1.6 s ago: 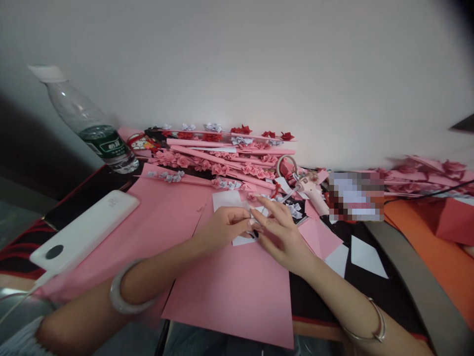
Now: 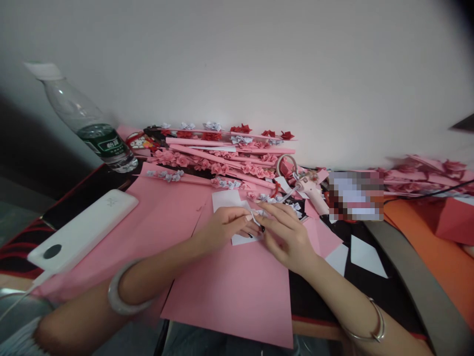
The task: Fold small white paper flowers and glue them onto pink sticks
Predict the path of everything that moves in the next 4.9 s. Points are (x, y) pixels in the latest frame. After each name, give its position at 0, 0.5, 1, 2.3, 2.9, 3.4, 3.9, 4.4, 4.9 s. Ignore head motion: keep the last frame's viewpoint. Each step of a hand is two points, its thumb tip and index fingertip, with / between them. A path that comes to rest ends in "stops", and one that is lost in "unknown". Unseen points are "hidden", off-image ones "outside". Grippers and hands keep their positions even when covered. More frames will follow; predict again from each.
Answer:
small folded white paper: (253, 219) (259, 223) (260, 232) (259, 235) (254, 226) (257, 232) (255, 233) (257, 235) (256, 240)
left hand: (253, 217)/(259, 224) (256, 225)/(258, 233) (256, 232)/(256, 241) (261, 240)/(261, 239) (255, 227)/(251, 236) (258, 231)/(255, 236) (262, 235)/(258, 243) (263, 241)/(261, 247) (262, 245)/(260, 252)
right hand: (268, 229)/(254, 219) (275, 219)/(272, 203) (264, 227)/(263, 235) (265, 224)/(278, 239) (269, 226)/(260, 219) (266, 228)/(258, 226) (265, 231)/(255, 233) (272, 230)/(263, 245) (262, 231)/(264, 238)

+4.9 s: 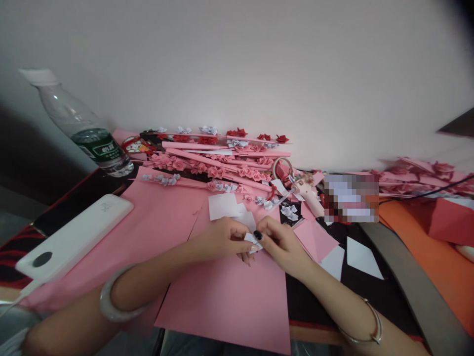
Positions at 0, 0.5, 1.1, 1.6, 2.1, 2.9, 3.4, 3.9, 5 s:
small folded white paper: (253, 243) (253, 249) (254, 252) (252, 233) (252, 229) (252, 231) (254, 229) stops
left hand: (258, 249)/(257, 255) (259, 256)/(256, 262) (258, 260)/(256, 265) (256, 236)/(255, 242) (253, 230)/(253, 234) (255, 237)/(245, 243) (249, 218)/(252, 235) (248, 222)/(254, 232) (250, 225)/(244, 234)
right hand: (258, 234)/(260, 241) (253, 240)/(264, 254) (252, 246)/(267, 255) (273, 220)/(270, 226) (269, 224)/(265, 225) (259, 230)/(258, 232) (261, 227)/(263, 231) (262, 224)/(263, 229) (258, 227)/(262, 242)

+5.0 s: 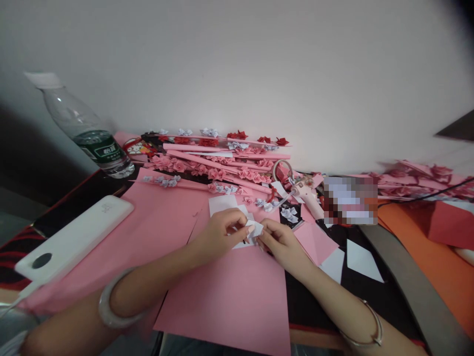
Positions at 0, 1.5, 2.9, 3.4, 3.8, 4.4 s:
small folded white paper: (254, 229) (250, 240) (251, 226) (252, 231) (253, 231) (250, 228)
left hand: (250, 227)/(244, 236) (255, 252)/(263, 231) (253, 227)/(256, 229) (254, 230)/(257, 234) (255, 228)/(257, 235) (255, 227)/(256, 230)
right hand: (258, 229)/(262, 244) (254, 240)/(252, 255) (265, 230)/(253, 211) (261, 230)/(255, 225) (264, 229)/(257, 230) (268, 236)/(252, 227)

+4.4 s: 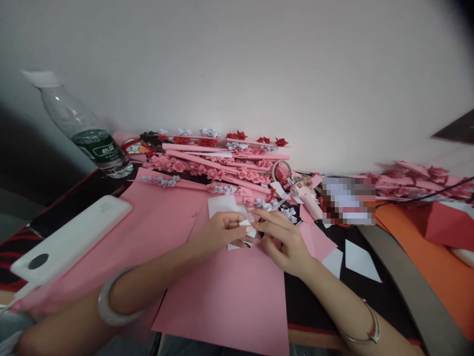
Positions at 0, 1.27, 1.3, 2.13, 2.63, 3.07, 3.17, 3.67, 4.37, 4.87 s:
small folded white paper: (249, 228) (254, 235) (254, 235) (255, 237) (256, 234) (255, 240) (256, 235) (251, 223) (253, 238) (253, 234)
left hand: (254, 227)/(255, 230) (257, 238)/(254, 247) (257, 238)/(254, 248) (255, 240)/(253, 249) (257, 239)/(253, 249) (257, 243)/(253, 252) (255, 237)/(253, 248) (251, 227)/(255, 234) (258, 242)/(260, 254) (258, 239)/(257, 252)
right hand: (267, 236)/(251, 228) (264, 232)/(249, 222) (264, 232)/(249, 222) (268, 231)/(251, 236) (269, 228)/(259, 225) (260, 232)/(263, 245) (270, 225)/(266, 233) (264, 223)/(258, 222) (255, 233)/(262, 241) (273, 227)/(256, 237)

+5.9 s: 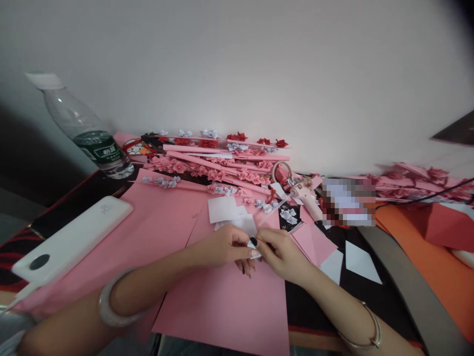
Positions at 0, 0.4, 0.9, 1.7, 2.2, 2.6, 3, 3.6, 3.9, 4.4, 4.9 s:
small folded white paper: (253, 248) (252, 236) (252, 241) (253, 228) (252, 228) (249, 227) (248, 226) (254, 240) stops
left hand: (263, 254)/(257, 264) (252, 242)/(248, 253) (246, 253)/(239, 253) (253, 228)/(261, 232) (253, 226)/(260, 232) (250, 222)/(256, 233) (254, 227)/(258, 232) (260, 244)/(254, 252) stops
right hand: (257, 240)/(265, 256) (267, 229)/(268, 238) (251, 249)/(261, 252) (263, 230)/(260, 237) (266, 229)/(255, 221) (264, 238)/(250, 221) (265, 236)/(251, 221) (259, 233)/(267, 248) (257, 233)/(253, 230) (266, 232)/(254, 241) (266, 233)/(256, 232)

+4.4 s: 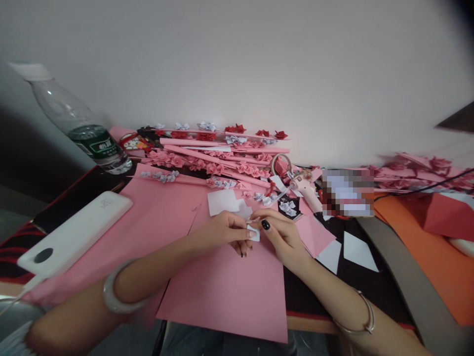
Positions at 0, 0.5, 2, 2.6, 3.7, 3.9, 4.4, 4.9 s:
small folded white paper: (253, 231) (253, 230) (249, 220) (252, 225) (251, 220) stops
left hand: (258, 235)/(253, 245) (258, 232)/(254, 243) (251, 222)/(253, 229) (255, 228)/(256, 236) (248, 221)/(251, 221) (248, 220)/(252, 220) (247, 216)/(254, 216) (245, 218)/(254, 216)
right hand: (264, 224)/(253, 232) (264, 224)/(255, 224) (265, 225)/(249, 223) (264, 222)/(259, 223) (264, 221)/(261, 223) (262, 221)/(257, 222) stops

